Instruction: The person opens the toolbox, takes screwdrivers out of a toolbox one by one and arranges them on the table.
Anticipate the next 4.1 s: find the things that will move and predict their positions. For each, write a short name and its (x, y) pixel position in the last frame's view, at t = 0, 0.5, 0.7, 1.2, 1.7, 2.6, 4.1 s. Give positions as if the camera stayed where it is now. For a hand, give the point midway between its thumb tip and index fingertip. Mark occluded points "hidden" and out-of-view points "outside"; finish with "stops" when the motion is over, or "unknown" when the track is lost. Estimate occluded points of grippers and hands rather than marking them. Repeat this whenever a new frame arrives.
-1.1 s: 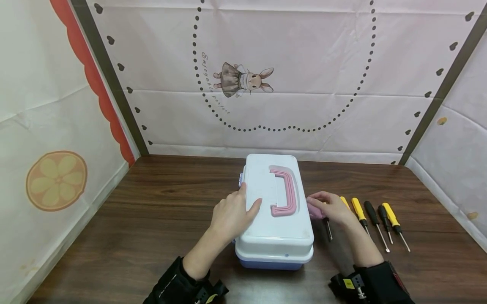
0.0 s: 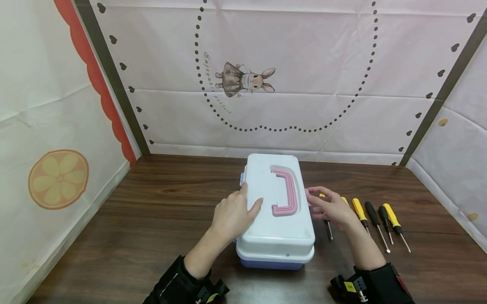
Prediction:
white and blue toolbox with pink handle: (275, 209) (275, 209) (275, 208) (275, 209) (274, 208) (270, 208) (271, 200)
left hand: (244, 190) (244, 189) (244, 190) (246, 190) (296, 220) (301, 235) (221, 206)
right hand: (297, 192) (294, 196) (294, 196) (294, 191) (279, 164) (276, 167) (295, 209)

